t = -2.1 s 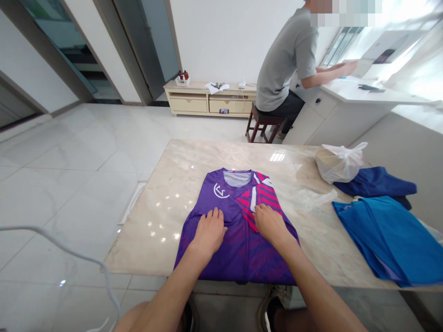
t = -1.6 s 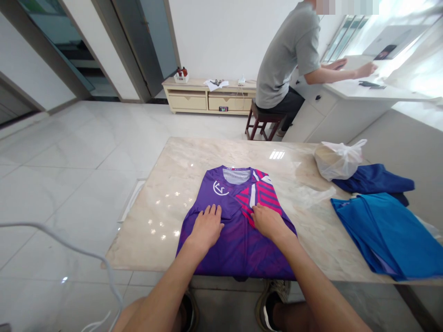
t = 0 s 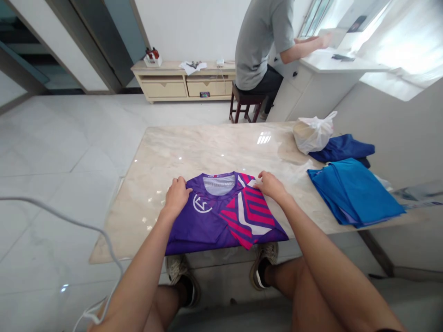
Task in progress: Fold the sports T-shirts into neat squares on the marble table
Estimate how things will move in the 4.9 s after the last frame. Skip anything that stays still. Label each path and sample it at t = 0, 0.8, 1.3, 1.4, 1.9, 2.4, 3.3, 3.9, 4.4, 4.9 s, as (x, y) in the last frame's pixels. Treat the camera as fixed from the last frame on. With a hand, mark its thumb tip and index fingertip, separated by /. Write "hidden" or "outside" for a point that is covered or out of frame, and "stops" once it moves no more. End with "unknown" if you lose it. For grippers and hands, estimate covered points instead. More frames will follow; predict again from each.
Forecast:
purple jersey with pink stripes: (224, 218) (225, 224) (216, 198) (216, 191) (219, 218) (221, 220) (220, 190) (217, 193) (219, 197) (222, 199)
left hand: (190, 188)/(186, 184) (191, 197)/(188, 196) (178, 142)/(177, 141) (172, 129)/(172, 128) (176, 197)/(177, 196) (180, 245)/(179, 235) (243, 216)/(237, 211) (235, 241)/(239, 237) (240, 228)/(244, 221) (265, 228)/(257, 220)
right hand: (255, 185)/(259, 178) (253, 185)/(253, 187) (251, 138)/(252, 140) (253, 123)/(254, 125) (261, 186)/(267, 187) (270, 228)/(266, 224) (264, 181)/(264, 185) (269, 189)/(276, 189) (268, 180)/(269, 181) (270, 173)/(267, 179)

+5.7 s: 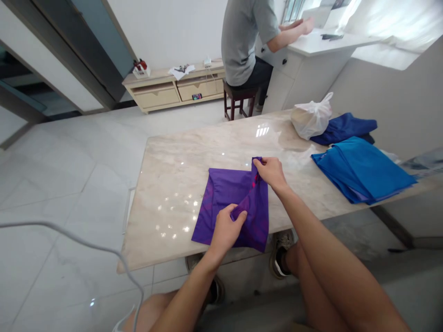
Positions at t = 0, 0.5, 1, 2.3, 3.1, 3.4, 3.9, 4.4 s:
purple jersey with pink stripes: (235, 203) (229, 211) (231, 208) (223, 199) (229, 205) (226, 208) (232, 194) (227, 188)
left hand: (244, 211)/(246, 210) (209, 219)/(212, 219) (208, 216)/(209, 212) (208, 186)/(210, 186) (196, 187)/(190, 192) (205, 213)/(204, 208) (200, 201)/(201, 200) (157, 185)/(165, 185)
right hand: (255, 160)/(254, 167) (226, 166)/(225, 173) (244, 168)/(241, 172) (241, 178)/(242, 181) (250, 163)/(255, 166) (251, 176)/(248, 167) (243, 197)/(247, 191) (219, 196)/(221, 181)

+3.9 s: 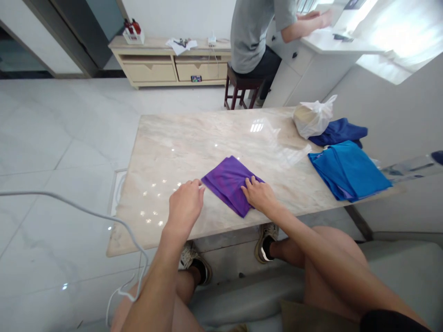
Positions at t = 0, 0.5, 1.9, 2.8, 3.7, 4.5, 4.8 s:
purple jersey with pink stripes: (232, 184) (227, 177) (147, 163) stops
bright blue sports T-shirt: (348, 171) (348, 171) (348, 171) (373, 131) (203, 173) (207, 174) (208, 173)
left hand: (202, 187)/(202, 187) (162, 165)/(169, 166) (257, 182)/(257, 184) (240, 175)/(238, 175) (201, 182)/(198, 168) (212, 189)/(210, 182) (220, 197)/(217, 185)
right hand: (242, 187)/(245, 182) (218, 185)/(220, 170) (256, 187)/(256, 184) outside/(429, 90) (231, 172)/(230, 176) (249, 176)/(232, 177) (239, 175)/(228, 178)

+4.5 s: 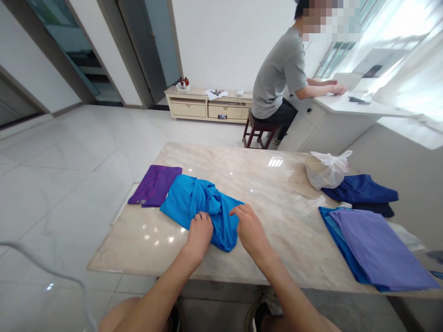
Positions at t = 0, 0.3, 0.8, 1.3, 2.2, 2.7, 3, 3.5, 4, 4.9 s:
bright blue sports T-shirt: (204, 207) (205, 205) (207, 203) (211, 219) (219, 208) (226, 224) (226, 194) (227, 207) (221, 209) (221, 206)
left hand: (205, 224)/(206, 216) (212, 235)/(213, 221) (200, 213)/(194, 200) (204, 228)/(212, 218) (162, 191)/(153, 187) (201, 200)/(206, 198) (174, 188)/(175, 176) (200, 214)/(198, 208) (191, 212)/(188, 212) (211, 236)/(215, 229)
right hand: (243, 221)/(226, 217) (233, 217)/(222, 217) (232, 236)/(227, 217) (227, 234)/(223, 216) (283, 193)/(285, 188) (259, 218)/(251, 218) (302, 200)/(300, 188) (276, 194)/(268, 196) (246, 204)/(244, 202) (237, 233)/(236, 221)

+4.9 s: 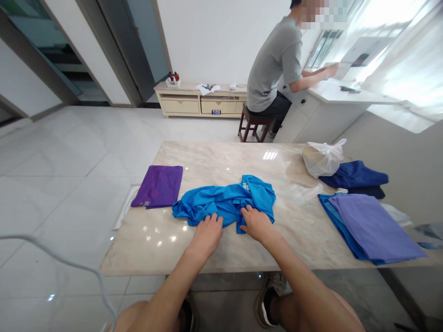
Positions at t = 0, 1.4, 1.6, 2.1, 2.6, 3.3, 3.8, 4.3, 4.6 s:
bright blue sports T-shirt: (226, 201) (236, 190) (238, 199) (237, 235) (263, 300) hidden hidden hidden hidden
left hand: (219, 231)/(221, 223) (163, 188)/(166, 187) (174, 185)/(179, 185) (178, 274)/(190, 266) outside unknown
right hand: (243, 226)/(241, 214) (313, 179)/(312, 182) (300, 179)/(300, 182) (276, 247)/(283, 241) (367, 297)/(354, 276) unknown

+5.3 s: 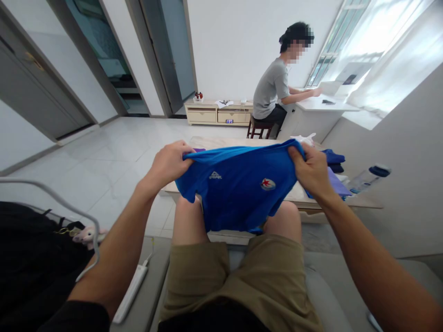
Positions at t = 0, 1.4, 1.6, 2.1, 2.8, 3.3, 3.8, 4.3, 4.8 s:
bright blue sports T-shirt: (237, 187) (241, 178) (238, 186) (236, 184) (234, 191) (239, 180) (237, 176) (236, 179) (236, 180)
left hand: (197, 161)/(197, 164) (179, 154)/(183, 157) (188, 165)/(190, 169) (183, 162)/(182, 169) (172, 161)/(174, 163) (177, 155)/(177, 161) (221, 161)/(218, 155) (225, 168)/(222, 162) (225, 161)/(222, 157)
right hand: (286, 150)/(288, 162) (308, 146)/(307, 153) (296, 155)/(297, 171) (294, 160)/(294, 170) (301, 173)/(294, 171) (299, 169)/(295, 170) (253, 160)/(256, 157) (248, 169)/(252, 164) (246, 161)/(250, 157)

